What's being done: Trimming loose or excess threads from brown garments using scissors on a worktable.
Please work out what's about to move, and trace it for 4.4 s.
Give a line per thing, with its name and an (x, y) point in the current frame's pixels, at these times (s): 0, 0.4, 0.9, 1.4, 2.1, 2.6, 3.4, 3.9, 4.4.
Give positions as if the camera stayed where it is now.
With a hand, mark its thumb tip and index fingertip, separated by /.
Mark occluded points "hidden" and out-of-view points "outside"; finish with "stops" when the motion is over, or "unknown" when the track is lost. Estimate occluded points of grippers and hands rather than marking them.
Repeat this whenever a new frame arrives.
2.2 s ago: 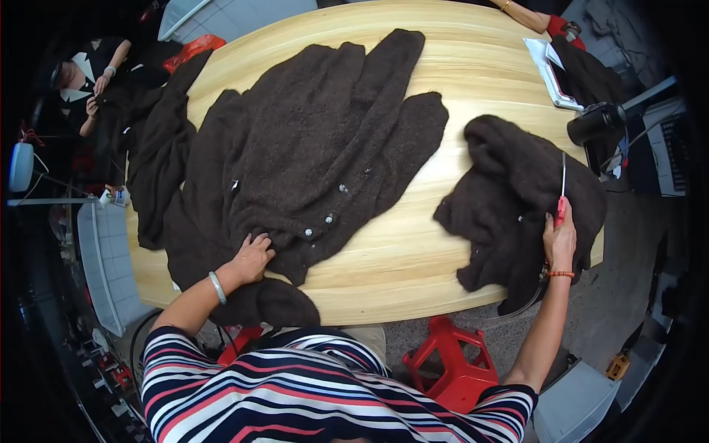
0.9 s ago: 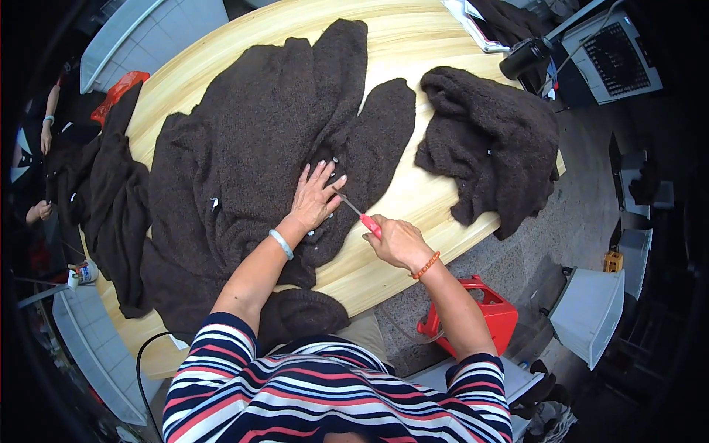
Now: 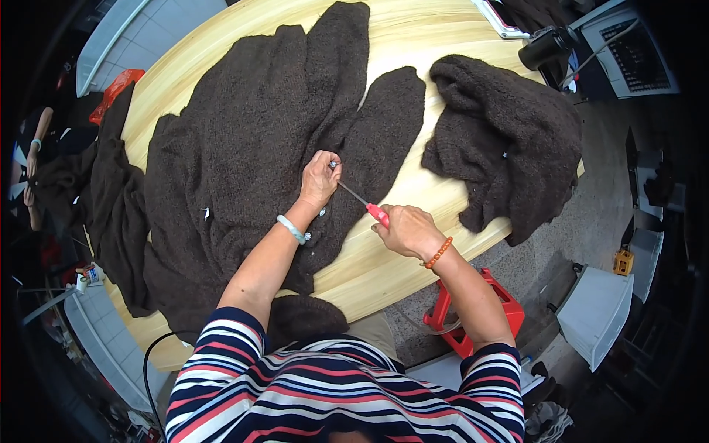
red-handled trimming tool: (370, 207) (389, 226) (358, 263) (368, 268) (353, 260) (346, 282) (357, 265) (412, 240) (373, 238)
brown buttoned cardigan: (301, 146) (295, 148) (295, 148) (295, 148) (291, 153) (291, 157) (289, 156) (292, 152) (288, 148)
left hand: (336, 167)/(335, 161) (328, 203)/(330, 178) (316, 210)/(327, 192) (317, 224)/(316, 206) (317, 216)/(313, 208) (309, 232)/(308, 228) (320, 213)/(319, 206) (335, 208)/(348, 193) (334, 207)/(335, 199)
right hand: (379, 222)/(388, 218) (394, 244)/(398, 234) (371, 275)/(378, 263) (376, 285)/(382, 273) (364, 277)/(372, 270) (359, 295)/(367, 289) (365, 286)/(372, 278) (410, 262)/(419, 256) (385, 257)/(391, 251)

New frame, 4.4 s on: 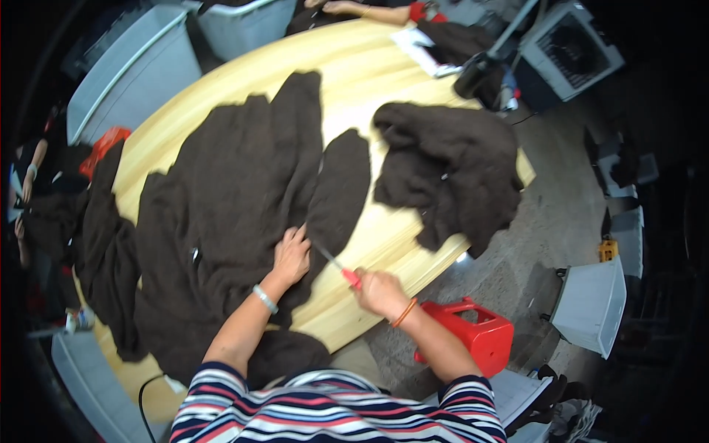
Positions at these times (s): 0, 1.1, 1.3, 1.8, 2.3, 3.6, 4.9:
red-handled trimming tool: (343, 270) (371, 252) (363, 255) (353, 254) (345, 281) (324, 315) (299, 333)
brown buttoned cardigan: (264, 199) (277, 203) (276, 204) (274, 205) (285, 207) (283, 220) (231, 260)
left hand: (307, 250)/(308, 242) (323, 216)/(315, 199) (323, 214)/(322, 206) (315, 218)/(313, 210) (308, 239)/(311, 235) (222, 256)/(213, 247) (75, 273)/(78, 255)
right hand: (356, 285)/(361, 280) (373, 267)/(374, 254) (368, 271)/(370, 260) (358, 273)/(366, 269) (355, 299)/(361, 294) (335, 328)/(338, 317) (321, 345)/(317, 331)

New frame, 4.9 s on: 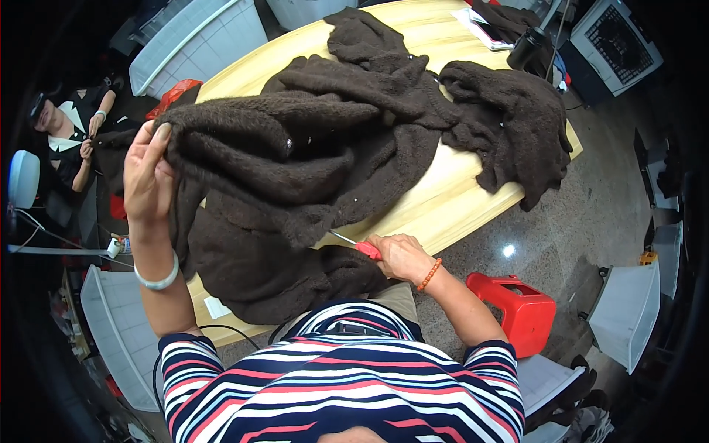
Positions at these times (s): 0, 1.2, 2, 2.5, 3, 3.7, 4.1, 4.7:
red-handled trimming tool: (359, 246) (379, 243) (370, 246) (366, 252) (355, 252) (367, 249) (372, 218) (415, 231)
brown buttoned cardigan: (310, 155) (330, 163) (329, 165) (329, 165) (331, 166) (328, 166) (327, 166) (334, 160)
left hand: (161, 127)/(171, 113) (344, 214)/(344, 211) (336, 218)/(337, 213) (320, 231)/(321, 229) (320, 222)/(324, 226) (337, 218)/(339, 216) (351, 225)/(349, 226) (378, 205)/(372, 199)
right hand: (379, 260)/(377, 245) (390, 255)/(397, 250) (380, 259)/(388, 256) (379, 264)/(384, 258) (367, 266)/(374, 259) (377, 261)/(385, 255) (382, 232)/(386, 223) (420, 246)/(425, 242)

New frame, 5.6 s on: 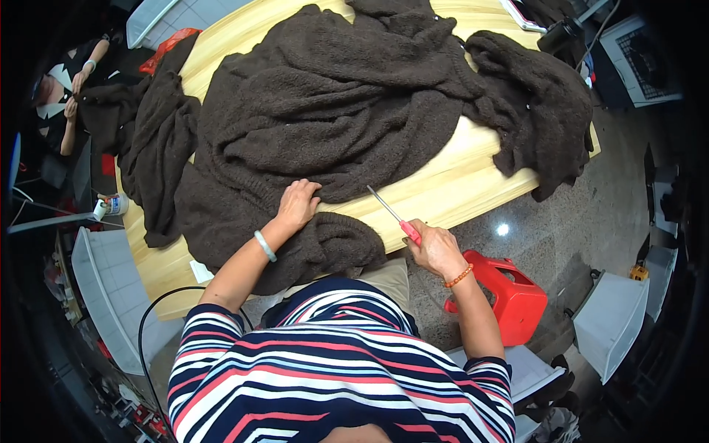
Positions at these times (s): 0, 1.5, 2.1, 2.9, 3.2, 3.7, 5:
red-handled trimming tool: (402, 223) (368, 225) hidden hidden (571, 113) (495, 170) (416, 206)
brown buttoned cardigan: (338, 124) (343, 106) (321, 133) (579, 94) (538, 100) stops
brown buttoned cardigan: (401, 33) (401, 33) (401, 33) (418, 37) (423, 39) (370, 98) (382, 112)
left hand: (317, 199)/(318, 184) (245, 145)/(239, 144) (135, 431)/(152, 438) unknown
right hand: (411, 241)/(413, 227) (379, 240)/(381, 226) (337, 232)/(336, 216) (601, 104)/(611, 92) (564, 123)/(573, 112) (496, 187)/(500, 161) (421, 223)/(426, 215)

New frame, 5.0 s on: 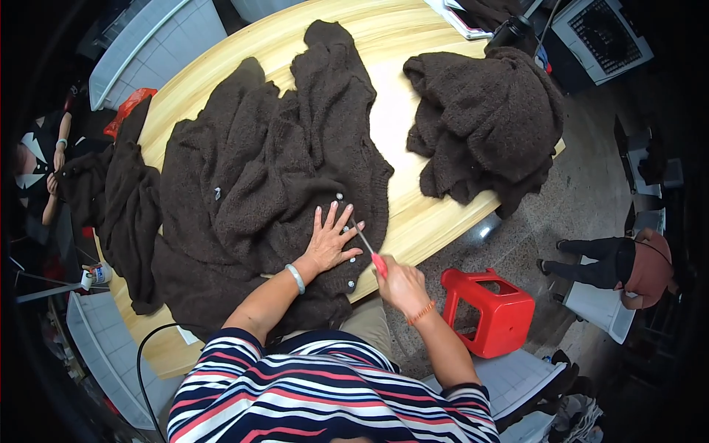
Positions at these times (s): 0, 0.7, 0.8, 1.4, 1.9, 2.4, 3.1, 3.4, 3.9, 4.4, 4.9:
red-handled trimming tool: (373, 255) (388, 282) (387, 295) (381, 309) (401, 289) (401, 276) (379, 260) (407, 200) (385, 85) (357, 143) (352, 243)
brown buttoned cardigan: (321, 177) (321, 177) (321, 177) (321, 177) (323, 166) (297, 159) (319, 172) (319, 172) (314, 180) (314, 177) (316, 171)
left hand: (358, 251)/(363, 223) (363, 258)/(366, 229) (361, 258)/(364, 229) (360, 257)/(363, 227) (400, 202)/(398, 179) (356, 146)/(357, 135) (348, 213)/(350, 206) (363, 265)/(362, 260) (326, 265)/(330, 256) (317, 224)/(309, 213) (314, 217)/(314, 219)
right hand: (379, 270)/(384, 261) (394, 298)/(397, 285) (394, 309)/(397, 297) (387, 319)/(392, 312) (403, 300)/(407, 290) (406, 291)/(410, 287) (388, 274)/(392, 265) (397, 222)/(406, 197) (399, 108)/(387, 89) (360, 160)/(359, 142) (362, 257)/(366, 244)

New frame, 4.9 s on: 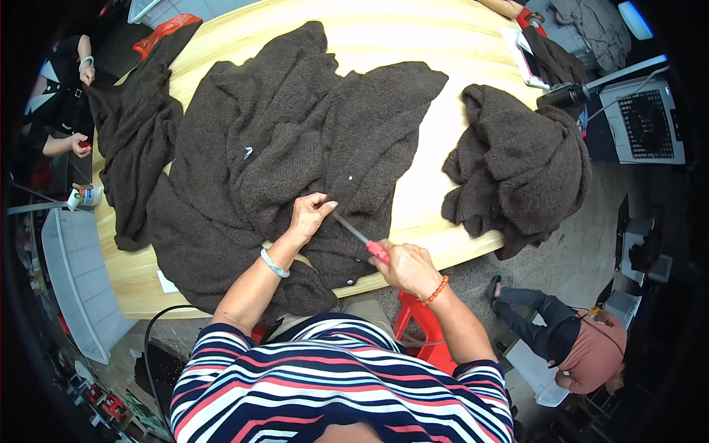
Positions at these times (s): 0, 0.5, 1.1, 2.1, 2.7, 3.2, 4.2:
red-handled trimming tool: (369, 244) (397, 225) (382, 222) (382, 246) (387, 232) (391, 218) (393, 246)
left hand: (334, 204)/(333, 205) (350, 179)/(345, 171) (345, 186)/(338, 189) (324, 222)/(322, 218) (347, 193)/(344, 190) (345, 194)/(343, 193) (316, 233)/(308, 225)
right hand: (376, 260)/(381, 249) (399, 241)/(403, 229) (392, 236)/(399, 228) (393, 262)/(399, 251) (398, 247)/(403, 239) (400, 235)/(407, 227) (401, 260)/(406, 251)

